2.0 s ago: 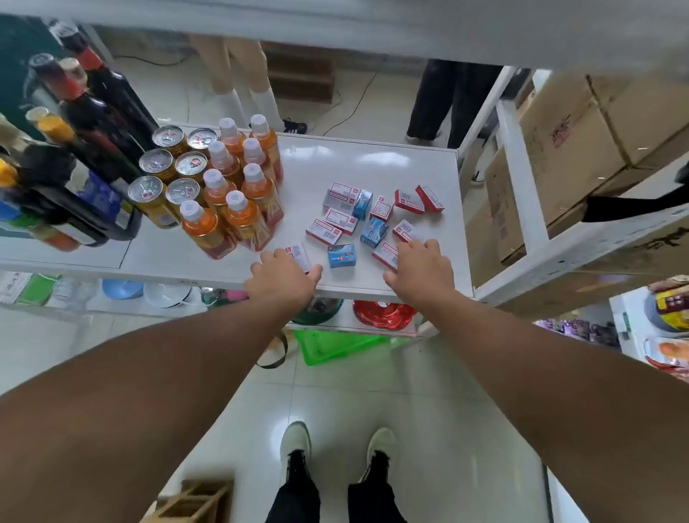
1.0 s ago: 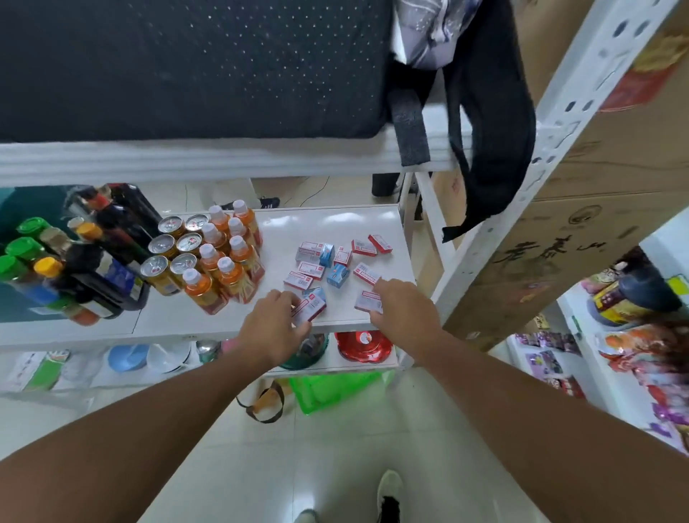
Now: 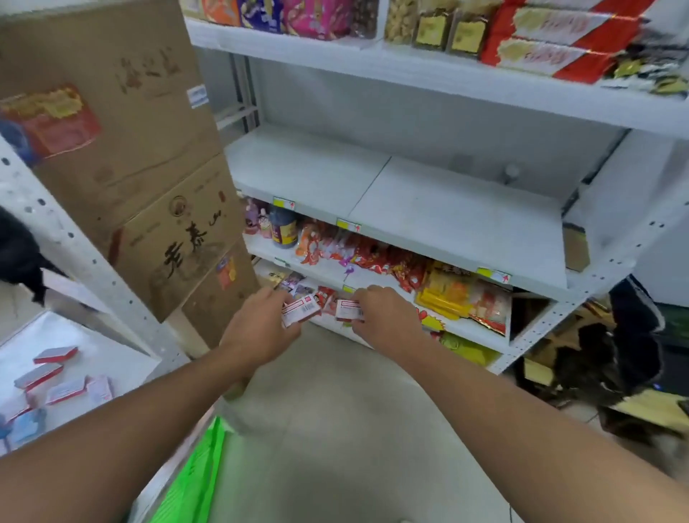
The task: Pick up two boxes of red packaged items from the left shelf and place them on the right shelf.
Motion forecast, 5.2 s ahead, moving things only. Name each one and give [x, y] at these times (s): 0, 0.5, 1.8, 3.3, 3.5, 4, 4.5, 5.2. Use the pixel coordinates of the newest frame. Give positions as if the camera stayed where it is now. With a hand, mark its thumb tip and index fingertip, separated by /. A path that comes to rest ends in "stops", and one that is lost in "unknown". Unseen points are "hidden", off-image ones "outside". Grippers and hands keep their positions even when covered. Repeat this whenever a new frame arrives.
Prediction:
small red and white box: [301, 310] [429, 262] [405, 198] [416, 201] stops
small red and white box: [348, 310] [474, 273] [440, 210] [414, 208] stops
left hand: [301, 324]/[294, 304] [423, 272]/[416, 254] [399, 204]/[401, 195] [389, 210]/[394, 201] [396, 204]/[393, 200] [406, 190]/[397, 206] [411, 181]/[403, 198] [397, 194]/[396, 193]
right hand: [356, 319]/[356, 304] [473, 283]/[476, 279] [443, 217]/[444, 214] [417, 213]/[423, 210] [431, 206]/[433, 203] [428, 208]/[430, 206] [430, 194]/[428, 205] [427, 200]/[436, 203]

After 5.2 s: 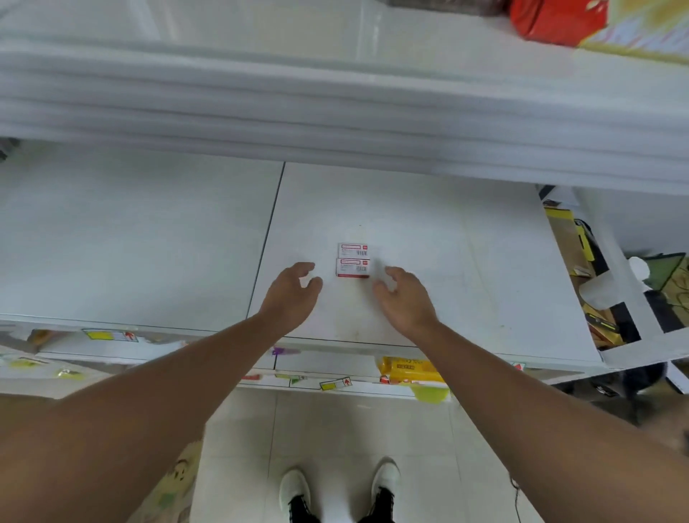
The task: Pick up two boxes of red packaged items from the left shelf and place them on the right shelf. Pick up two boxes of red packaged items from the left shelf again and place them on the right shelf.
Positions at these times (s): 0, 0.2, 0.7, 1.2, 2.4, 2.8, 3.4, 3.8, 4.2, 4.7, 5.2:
left hand: [318, 277]/[314, 264] [317, 292]/[306, 276] [325, 360]/[302, 325] outside unknown
right hand: [374, 281]/[385, 268] [372, 301]/[385, 278] [386, 356]/[388, 317] outside/[301, 488] unknown

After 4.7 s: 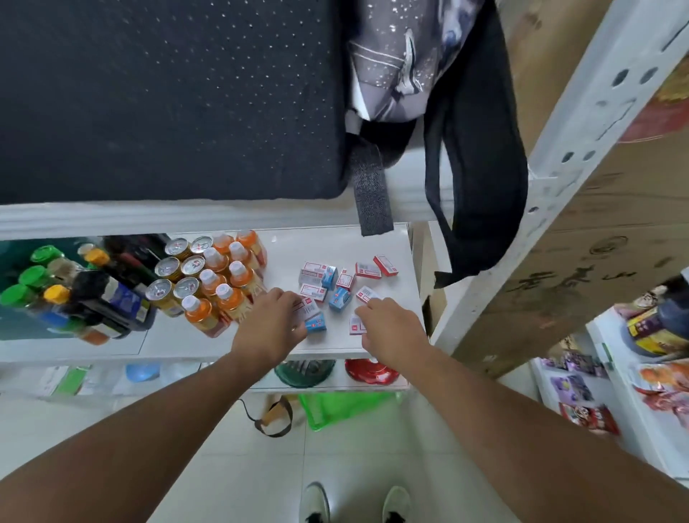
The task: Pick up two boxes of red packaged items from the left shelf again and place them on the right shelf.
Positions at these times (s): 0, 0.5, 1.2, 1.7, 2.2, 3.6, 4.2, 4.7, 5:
small red and white box: [308, 307] [337, 331] [565, 510] outside outside outside outside stops
small red and white box: [358, 325] [389, 365] outside outside outside outside outside outside outside
left hand: [305, 321]/[299, 297] [328, 354]/[328, 326] outside/[573, 515] outside outside outside outside outside outside
right hand: [368, 328]/[361, 316] [397, 375]/[395, 356] outside outside outside outside outside outside outside

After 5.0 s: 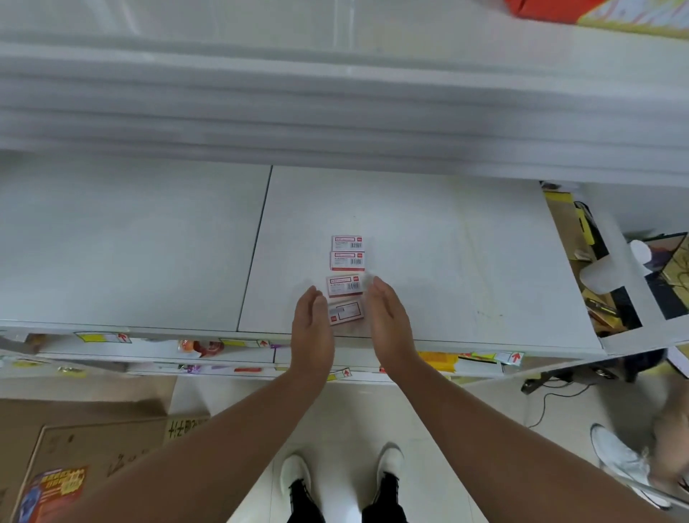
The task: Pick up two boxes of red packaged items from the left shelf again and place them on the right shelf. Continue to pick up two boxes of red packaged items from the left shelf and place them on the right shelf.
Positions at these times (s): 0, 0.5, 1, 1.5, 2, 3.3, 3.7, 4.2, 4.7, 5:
small red and white box: [347, 243] [347, 243] [348, 230] stops
small red and white box: [347, 260] [347, 260] [349, 246] stops
small red and white box: [344, 285] [347, 282] [350, 261] stops
small red and white box: [344, 312] [349, 300] [352, 278] stops
left hand: [320, 303]/[330, 293] [321, 275]/[342, 272] [327, 246]/[350, 250] [328, 271]/[323, 259] [312, 334]/[298, 299] outside unknown
right hand: [372, 291]/[362, 281] [374, 279]/[355, 273] [373, 255]/[354, 254] [378, 272]/[384, 260] [379, 327]/[382, 292] outside unknown

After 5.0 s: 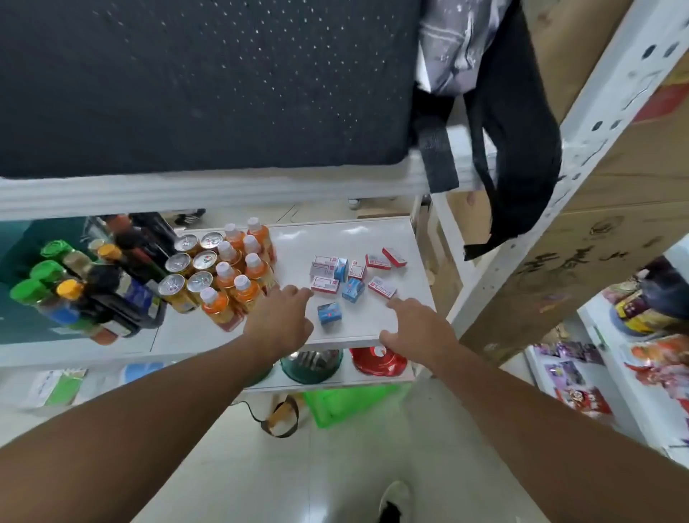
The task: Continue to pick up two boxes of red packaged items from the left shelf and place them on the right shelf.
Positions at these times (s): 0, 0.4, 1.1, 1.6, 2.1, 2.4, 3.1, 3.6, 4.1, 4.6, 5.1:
small red and white box: [325, 285] [325, 285] [327, 290] [323, 283] [337, 278] [364, 294] [599, 453] outside outside outside outside
small red and white box: [382, 287] [382, 287] [377, 295] [379, 297] [404, 304] [446, 325] outside outside outside outside outside
left hand: [307, 319]/[310, 287] [306, 299]/[316, 278] [322, 294]/[325, 276] [318, 289]/[318, 272] [331, 282]/[335, 262] [356, 303]/[366, 278] [584, 463]/[600, 447] outside outside outside outside
right hand: [378, 332]/[386, 301] [380, 307]/[388, 286] [381, 304]/[386, 290] [385, 303]/[384, 289] [413, 310]/[407, 287] [447, 339]/[450, 315] outside outside outside outside outside

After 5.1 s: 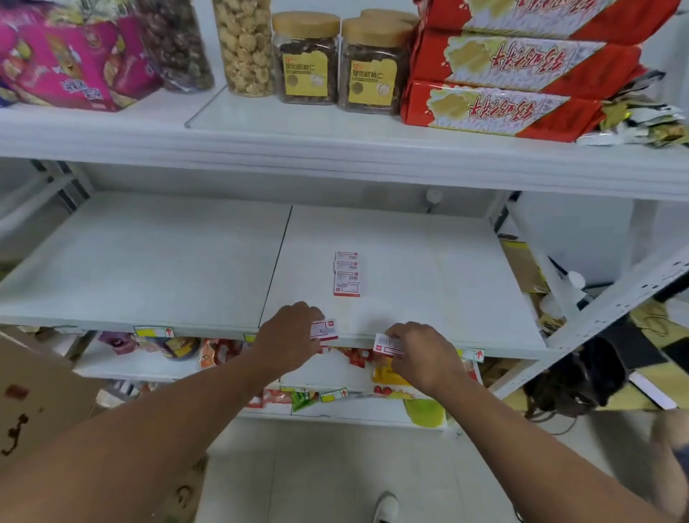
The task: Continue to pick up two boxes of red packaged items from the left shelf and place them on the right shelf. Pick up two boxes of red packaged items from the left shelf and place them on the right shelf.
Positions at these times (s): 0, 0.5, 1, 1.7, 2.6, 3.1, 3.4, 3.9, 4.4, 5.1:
small red and white box: [347, 256] [347, 256] [347, 256] [347, 256] [347, 256] [347, 235] stops
small red and white box: [347, 265] [347, 265] [347, 265] [347, 265] [347, 265] [346, 244] stops
small red and white box: [347, 276] [347, 276] [347, 276] [347, 276] [347, 276] [346, 254] stops
small red and white box: [347, 289] [347, 289] [347, 289] [347, 289] [347, 289] [345, 263] stops
small red and white box: [323, 329] [347, 299] [344, 297] [343, 296] [345, 292] [345, 273] stops
small red and white box: [389, 345] [387, 325] [363, 314] [340, 314] [345, 304] [347, 284] stops
left hand: [319, 339]/[323, 317] [339, 306]/[342, 290] [331, 308]/[333, 290] [313, 314]/[311, 300] [331, 291]/[340, 284] [334, 267]/[345, 266] [327, 264]/[326, 267] [303, 287]/[301, 278] [281, 323]/[273, 304] outside
right hand: [396, 359]/[387, 338] [396, 336]/[384, 317] [372, 323]/[364, 307] [352, 311]/[359, 298] [361, 290]/[361, 283] [359, 262]/[361, 267] [363, 258]/[366, 259] [348, 296]/[361, 276] [331, 325]/[332, 293] [246, 501]/[232, 445]

